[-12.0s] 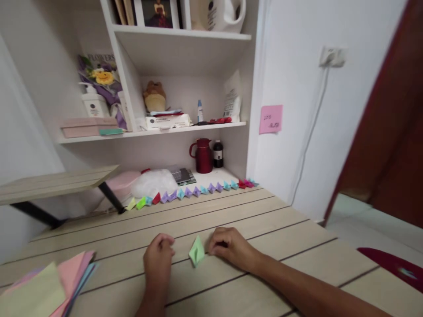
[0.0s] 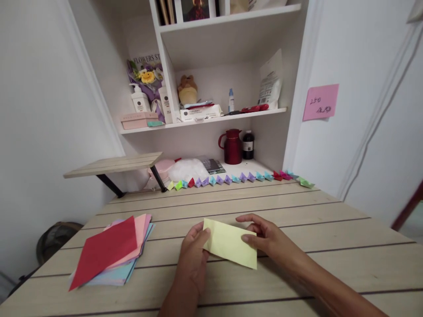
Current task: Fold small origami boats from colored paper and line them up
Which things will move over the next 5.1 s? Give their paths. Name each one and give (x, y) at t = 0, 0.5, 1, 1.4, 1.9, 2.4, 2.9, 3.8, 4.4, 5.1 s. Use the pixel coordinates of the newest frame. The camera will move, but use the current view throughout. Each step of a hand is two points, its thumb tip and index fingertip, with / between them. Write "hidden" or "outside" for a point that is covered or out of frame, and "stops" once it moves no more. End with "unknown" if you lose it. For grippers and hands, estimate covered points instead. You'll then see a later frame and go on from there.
pale yellow paper sheet: (230, 243) (240, 221) (232, 240) (239, 258) (242, 300) (241, 297) (242, 305) outside outside outside
left hand: (213, 229)/(209, 223) (211, 224)/(205, 221) (217, 244)/(231, 237) (242, 300)/(255, 281) outside outside outside outside outside outside
right hand: (241, 238)/(237, 224) (257, 229)/(259, 230) (253, 254)/(249, 253) (268, 277)/(262, 276) (264, 285)/(275, 292) (270, 276)/(261, 262) outside outside outside outside

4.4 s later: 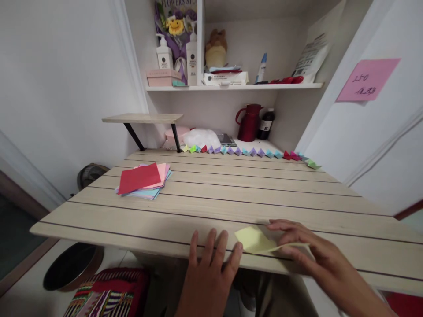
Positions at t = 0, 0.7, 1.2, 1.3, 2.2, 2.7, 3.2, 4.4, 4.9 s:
pale yellow paper sheet: (258, 241) (257, 239) (255, 251) (253, 248) (243, 236) (242, 234) (242, 254) (268, 238) (274, 244)
left hand: (237, 269)/(243, 249) (252, 271)/(252, 248) (240, 265)/(244, 259) (239, 265)/(245, 261) (243, 266)/(253, 250) (235, 260)/(254, 249) (240, 268)/(246, 271) unknown
right hand: (288, 246)/(282, 249) (234, 228)/(233, 224) (280, 275)/(260, 250) (276, 267)/(262, 257) (250, 237)/(258, 234) (280, 254)/(267, 227) (262, 268)/(252, 258) (290, 225)/(265, 219) (291, 225)/(273, 217)

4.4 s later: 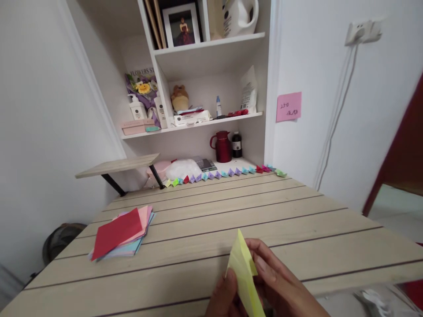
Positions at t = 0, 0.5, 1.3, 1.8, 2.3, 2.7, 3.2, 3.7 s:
pale yellow paper sheet: (244, 273) (249, 279) (238, 277) (235, 275) (235, 274) (235, 274) (236, 274) (241, 275)
right hand: (255, 254)/(241, 250) (257, 253)/(246, 246) (246, 269)/(246, 264) (247, 266)/(238, 263) (250, 270)/(240, 272) (247, 266)/(248, 270) (239, 254)/(241, 255) (246, 250)/(237, 244)

